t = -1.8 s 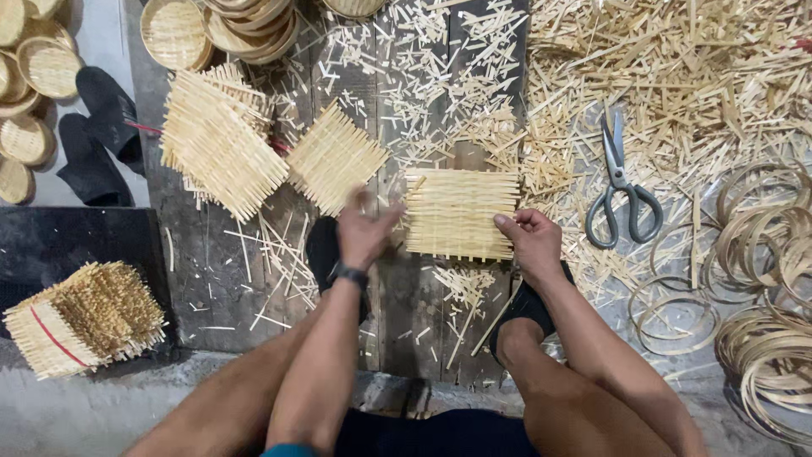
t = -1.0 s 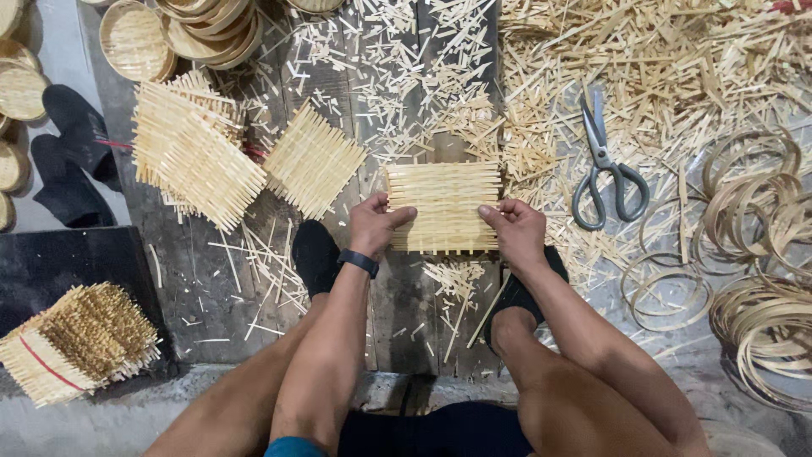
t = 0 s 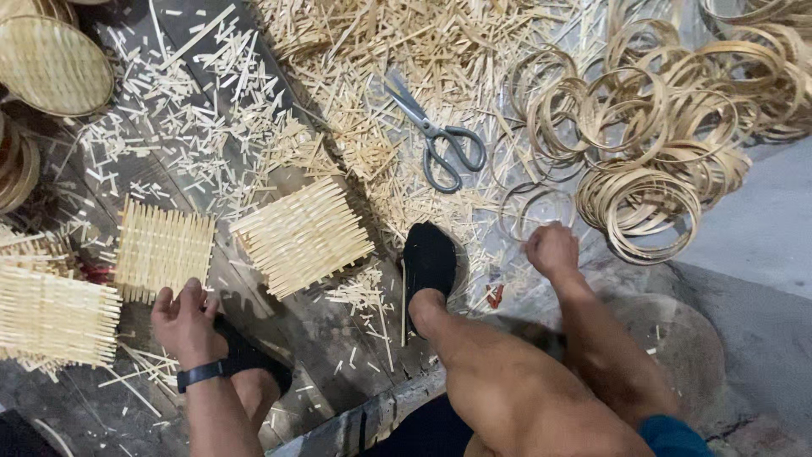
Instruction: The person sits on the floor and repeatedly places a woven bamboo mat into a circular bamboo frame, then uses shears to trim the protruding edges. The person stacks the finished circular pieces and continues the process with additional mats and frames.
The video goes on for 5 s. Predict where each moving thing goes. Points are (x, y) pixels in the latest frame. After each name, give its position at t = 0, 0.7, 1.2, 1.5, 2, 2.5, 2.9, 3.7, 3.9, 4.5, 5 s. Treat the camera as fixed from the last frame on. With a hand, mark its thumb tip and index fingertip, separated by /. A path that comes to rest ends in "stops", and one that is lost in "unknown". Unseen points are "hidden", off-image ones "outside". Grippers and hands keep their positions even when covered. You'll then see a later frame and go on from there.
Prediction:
woven bamboo mat: (302, 236) (302, 236) (302, 236) (302, 236) (302, 236) (302, 236) (302, 236) (302, 236) (302, 236) (302, 236) (286, 196)
circular bamboo frame: (547, 216) (334, 222) (176, 399) (170, 432) (207, 347) (260, 350) (261, 251) (301, 196) (302, 195) (308, 189) (306, 185)
left hand: (191, 285)/(167, 290) (316, 240)/(333, 231) (204, 292)/(230, 262) (139, 257)/(211, 325) (169, 249)/(212, 246) (203, 229)/(214, 264) (214, 209)/(230, 219) (278, 205)/(271, 202) (280, 207)/(268, 201) (279, 191)/(273, 191) (290, 140)/(285, 136)
right hand: (525, 239)/(534, 236) (429, 229)/(443, 217) (286, 302)/(274, 288) (226, 342)/(206, 331) (250, 254)/(250, 234) (299, 191)/(302, 234) (318, 190)/(321, 178) (344, 171)/(346, 158) (345, 169)/(347, 159) (348, 163)/(351, 152) (343, 175)/(352, 199)

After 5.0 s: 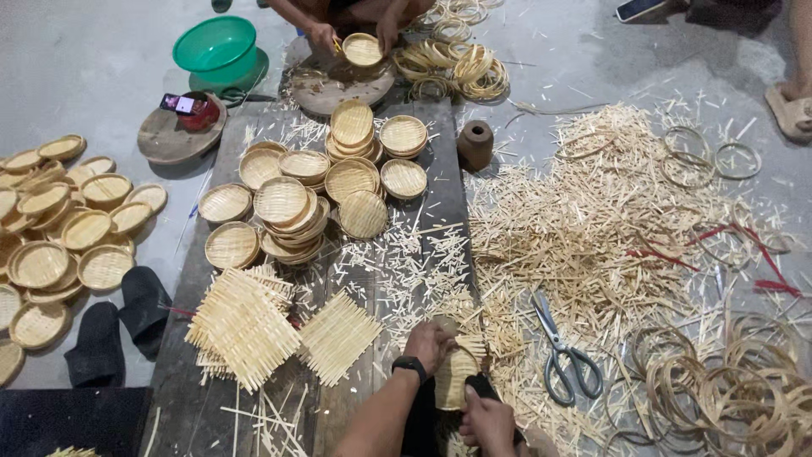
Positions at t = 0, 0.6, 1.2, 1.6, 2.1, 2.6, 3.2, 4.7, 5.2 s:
woven bamboo mat: (454, 369) (458, 366) (456, 359) (458, 351) (459, 352) (461, 364) (459, 375) (454, 372) (454, 365)
circular bamboo frame: (454, 374) (457, 371) (456, 364) (455, 355) (456, 355) (462, 364) (459, 374) (457, 371) (456, 363)
large metal shears: (560, 348) (560, 348) (560, 348) (560, 348) (560, 348) (560, 348) (560, 348) (561, 352) (531, 412)
left hand: (451, 343)/(448, 340) (463, 336)/(454, 339) (456, 324)/(448, 329) (452, 317)/(449, 322) (454, 323)/(448, 327) (453, 336)/(445, 345) (428, 359)/(423, 358) (467, 368)/(466, 344) (466, 368)/(437, 342)
right hand: (472, 386)/(469, 410) (447, 392)/(441, 405) (444, 381)/(439, 394) (446, 382)/(441, 400) (453, 372)/(454, 392) (473, 345)/(483, 354) (428, 343)/(442, 350) (556, 387)/(572, 373) (531, 423)/(542, 408)

